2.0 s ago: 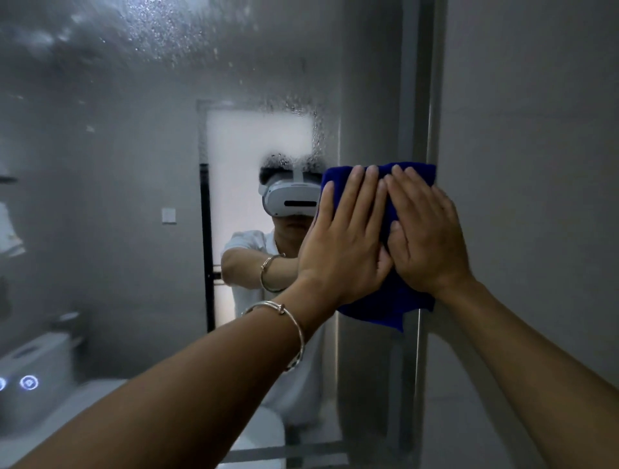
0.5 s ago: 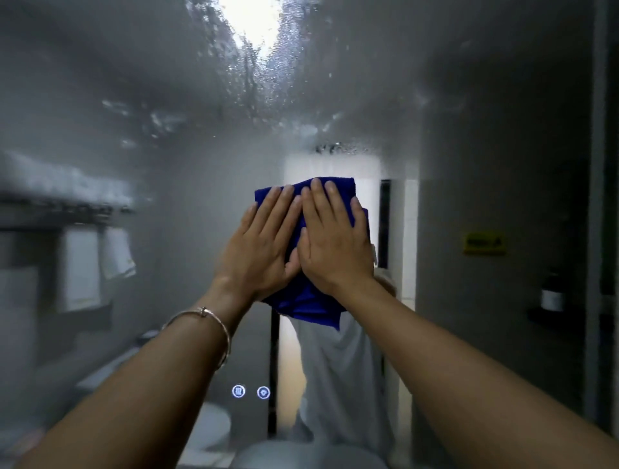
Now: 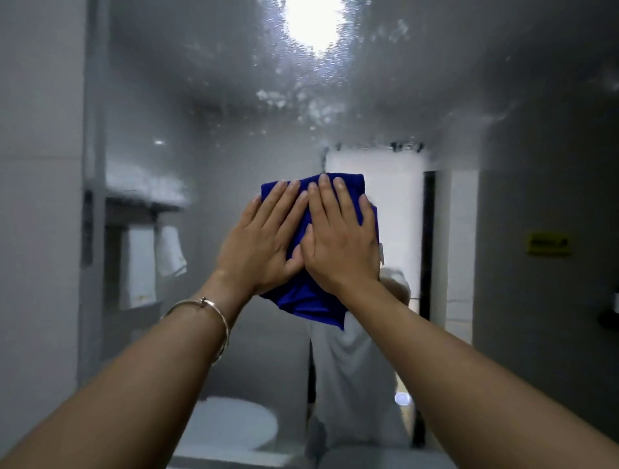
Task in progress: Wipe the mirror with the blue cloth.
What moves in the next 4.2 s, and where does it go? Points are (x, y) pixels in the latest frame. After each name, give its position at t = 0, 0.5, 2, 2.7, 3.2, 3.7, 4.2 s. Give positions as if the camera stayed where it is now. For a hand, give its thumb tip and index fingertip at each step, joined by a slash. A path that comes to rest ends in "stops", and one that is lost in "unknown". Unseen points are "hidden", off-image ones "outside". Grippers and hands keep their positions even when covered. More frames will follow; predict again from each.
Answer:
blue cloth: (317, 247) (297, 250) (115, 227) (130, 172) (133, 164) (128, 233) (148, 128)
left hand: (302, 240)/(299, 192) (279, 243)/(273, 198) (95, 217)/(86, 177) (115, 162)/(115, 116) (117, 153)/(116, 109) (122, 225)/(115, 180) (126, 115)/(130, 69)
right hand: (311, 223)/(318, 186) (291, 229)/(296, 191) (103, 208)/(115, 174) (122, 154)/(130, 116) (124, 145)/(137, 109) (128, 213)/(138, 175) (136, 101)/(146, 61)

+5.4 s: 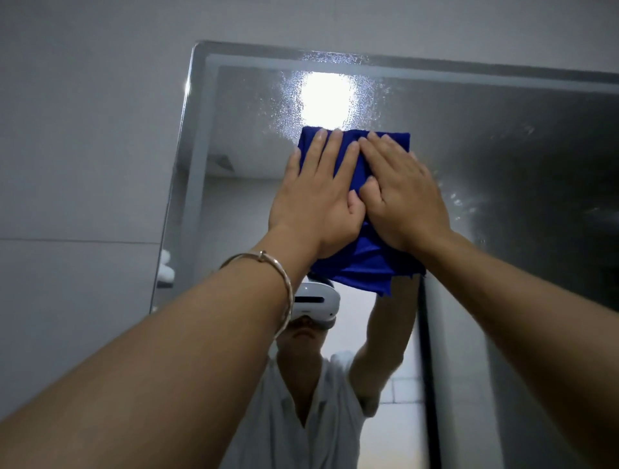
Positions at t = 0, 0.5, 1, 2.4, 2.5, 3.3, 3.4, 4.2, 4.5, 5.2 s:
blue cloth: (359, 207) (395, 274) (421, 274) (457, 275) (454, 279) (469, 329) (472, 327) (596, 325) (585, 322) (551, 354)
left hand: (353, 190)/(352, 138) (394, 261)/(384, 211) (420, 263)/(407, 210) (450, 262)/(433, 217) (450, 269)/(433, 223) (467, 318)/(448, 263) (469, 316)/(451, 261) (595, 315)/(568, 263) (576, 316)/(553, 260) (538, 350)/(522, 286)
right hand: (369, 178)/(362, 135) (411, 249)/(402, 203) (435, 251)/(425, 204) (470, 247)/(456, 206) (470, 254)/(456, 212) (479, 301)/(467, 255) (481, 302)/(468, 255) (607, 300)/(584, 255) (590, 297)/(569, 250) (554, 331)/(536, 279)

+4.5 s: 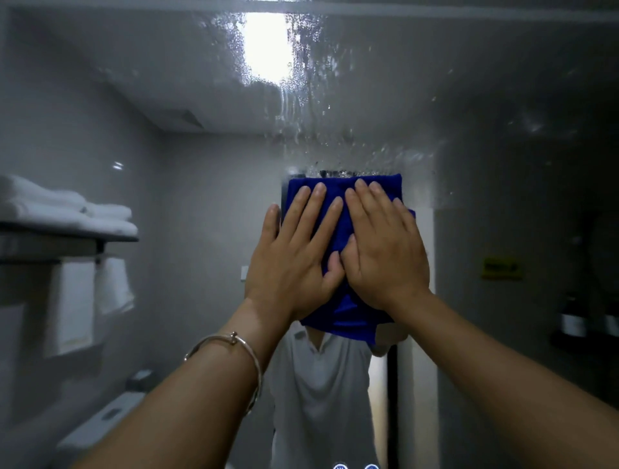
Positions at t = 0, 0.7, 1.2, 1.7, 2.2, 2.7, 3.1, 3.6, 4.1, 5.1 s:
blue cloth: (346, 256) (305, 284) (312, 140) (337, 258) (381, 215) (408, 167) (436, 259) (453, 277) (495, 167) (523, 276)
left hand: (333, 251)/(330, 200) (294, 280)/(292, 225) (305, 130)/(299, 76) (329, 253)/(325, 202) (380, 207)/(370, 154) (407, 153)/(404, 103) (433, 249)/(426, 199) (448, 270)/(438, 219) (498, 152)/(501, 96) (532, 266)/(527, 209)
right hand: (350, 234)/(353, 190) (312, 264)/(316, 218) (320, 116)/(320, 71) (346, 238)/(350, 195) (389, 194)/(382, 152) (421, 141)/(421, 100) (446, 237)/(445, 193) (463, 256)/(459, 212) (513, 139)/(509, 97) (541, 254)/(537, 208)

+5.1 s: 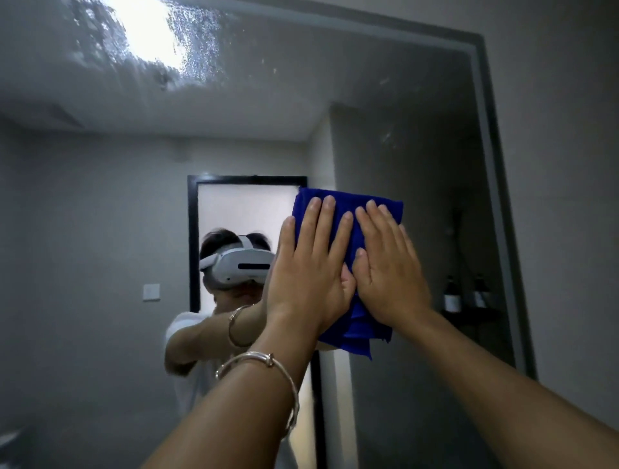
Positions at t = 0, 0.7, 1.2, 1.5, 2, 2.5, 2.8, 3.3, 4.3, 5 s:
blue cloth: (346, 271) (395, 172) (405, 173) (436, 227) (448, 254) (473, 175) (474, 176) (364, 166) (81, 184) outside
left hand: (347, 260)/(342, 206) (407, 158)/(398, 105) (420, 161)/(406, 114) (442, 212)/(436, 165) (452, 235)/(454, 188) (488, 157)/(488, 114) (488, 159)/(487, 119) (362, 146)/(362, 96) (45, 166)/(55, 94) outside
right hand: (359, 248)/(360, 205) (405, 150)/(403, 113) (419, 153)/(417, 118) (445, 208)/(436, 173) (459, 236)/(454, 196) (490, 154)/(492, 121) (488, 154)/(492, 120) (371, 138)/(372, 101) (70, 155)/(88, 97) outside

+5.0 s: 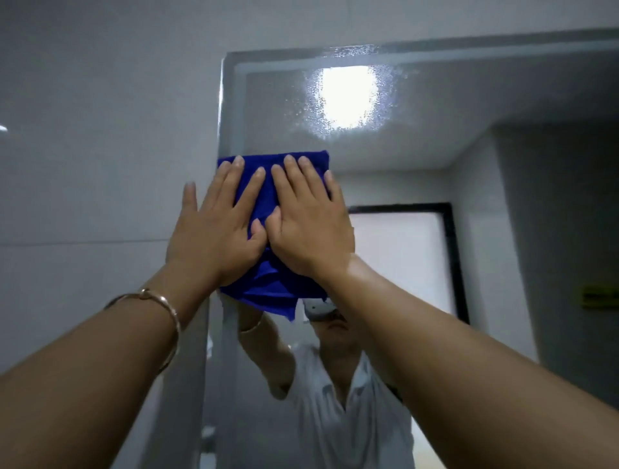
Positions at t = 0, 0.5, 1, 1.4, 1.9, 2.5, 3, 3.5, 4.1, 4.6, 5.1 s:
blue cloth: (275, 232) (254, 299) (249, 423) outside outside outside (421, 386) outside outside (502, 321) (323, 387)
left hand: (259, 219)/(254, 166) (233, 290)/(228, 234) (235, 423)/(230, 352) outside outside outside/(549, 422) (412, 377)/(407, 318) outside/(339, 435) outside/(600, 441) (489, 306)/(482, 251) (303, 381)/(295, 319)
right hand: (274, 205)/(280, 163) (249, 277)/(258, 233) (255, 414)/(262, 349) outside/(259, 463) outside outside/(569, 423) (414, 372)/(436, 315) outside/(366, 436) outside (497, 296)/(512, 247) (318, 373)/(321, 315)

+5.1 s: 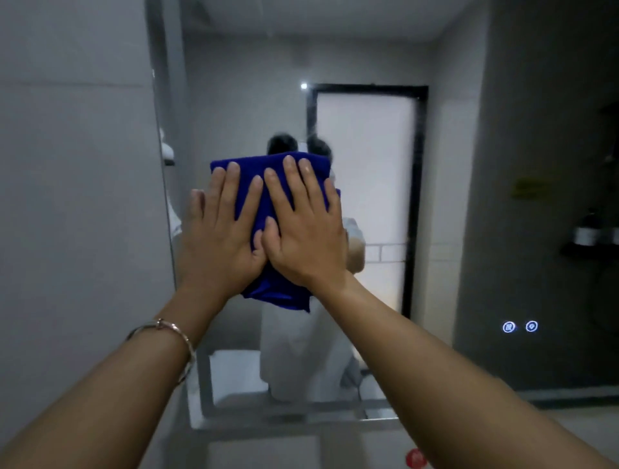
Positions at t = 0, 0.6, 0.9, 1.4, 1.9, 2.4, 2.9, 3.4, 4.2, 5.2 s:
blue cloth: (276, 229) (276, 238) (271, 246) (346, 222) (451, 222) (337, 199) (554, 242) (400, 224) (368, 159) (394, 147)
left hand: (258, 225)/(250, 174) (249, 240)/(243, 188) (219, 261)/(215, 209) (285, 226)/(275, 171) (325, 229)/(318, 179) (251, 215)/(232, 165) (374, 226)/(364, 182) (318, 218)/(310, 164) (249, 219)/(236, 161) (219, 68)/(184, 5)
right hand: (271, 217)/(275, 172) (257, 229)/(258, 179) (230, 248)/(256, 191) (343, 206)/(349, 169) (422, 190)/(451, 146) (296, 184)/(306, 139) (548, 205)/(578, 183) (354, 200)/(376, 157) (321, 136)/(331, 92) (354, 99)/(375, 61)

